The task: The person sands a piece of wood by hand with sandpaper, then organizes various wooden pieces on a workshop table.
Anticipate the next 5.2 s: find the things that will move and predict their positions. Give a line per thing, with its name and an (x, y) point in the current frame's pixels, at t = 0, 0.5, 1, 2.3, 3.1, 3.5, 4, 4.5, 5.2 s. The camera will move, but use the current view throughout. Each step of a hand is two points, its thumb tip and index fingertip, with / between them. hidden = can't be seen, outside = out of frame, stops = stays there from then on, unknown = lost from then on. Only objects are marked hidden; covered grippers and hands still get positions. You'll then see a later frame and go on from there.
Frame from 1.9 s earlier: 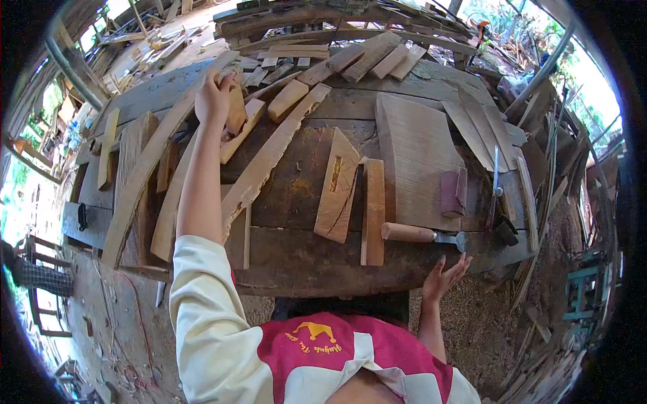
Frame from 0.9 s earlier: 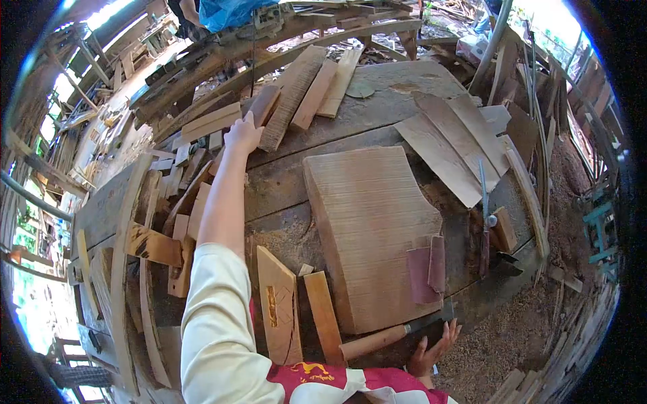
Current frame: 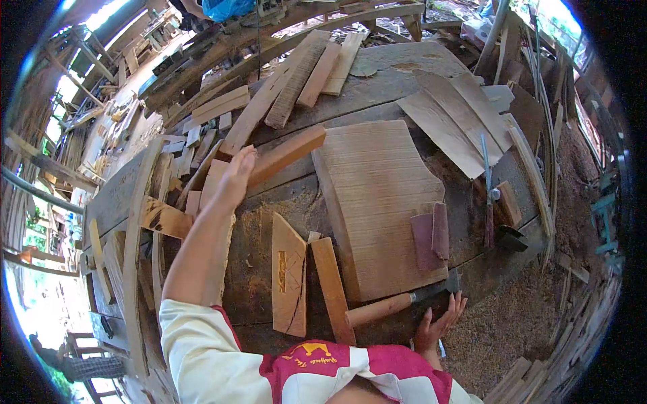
short dark reddish wood block: (285, 156) (303, 174) (294, 179) stops
long reddish-brown wood block: (318, 75) (318, 75) (318, 75) (341, 157) (357, 210) (333, 199) (347, 195) stops
tapered curved pale plank: (159, 242) (159, 242) (159, 242) (159, 242) (159, 242) (159, 242) (174, 263) (175, 263) (171, 272)
left hand: (252, 157)/(252, 147) (286, 205)/(266, 158) (320, 100)/(301, 87) (306, 222)/(316, 209) (234, 379)/(234, 370) (178, 400)/(182, 396) (171, 369)/(160, 359) (184, 361)/(156, 347) (174, 363)/(164, 360)
right hand: (431, 308)/(454, 294) (431, 308)/(453, 295) (432, 309)/(454, 295) (430, 312)/(466, 297) (344, 290)/(369, 253) (350, 262)/(358, 221) (360, 250)/(372, 217) stops

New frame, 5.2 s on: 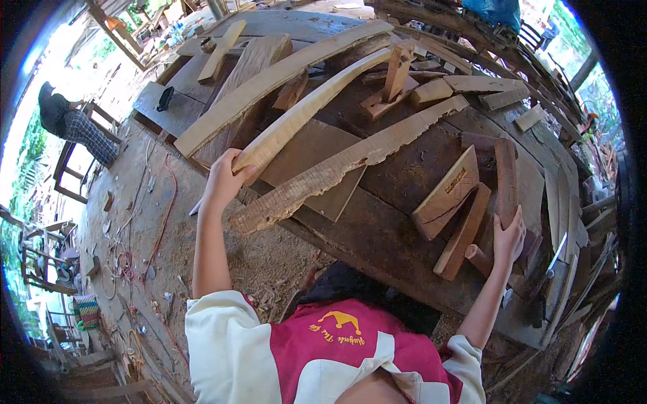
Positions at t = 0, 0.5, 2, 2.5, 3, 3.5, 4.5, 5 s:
long wide curved pale plank: (271, 79) (271, 79) (284, 68) (271, 66) (287, 69) stops
short yellowish wood block: (431, 93) (431, 93) (431, 93) (431, 93) (431, 93) (431, 93) (467, 82) (469, 160)
left hand: (253, 167)/(240, 156) (256, 164)/(247, 152) (232, 130)/(208, 111) (240, 129)/(208, 113) (310, 115)/(294, 89) (424, 63)/(410, 36) (468, 67)/(453, 55) (494, 134)/(472, 117)

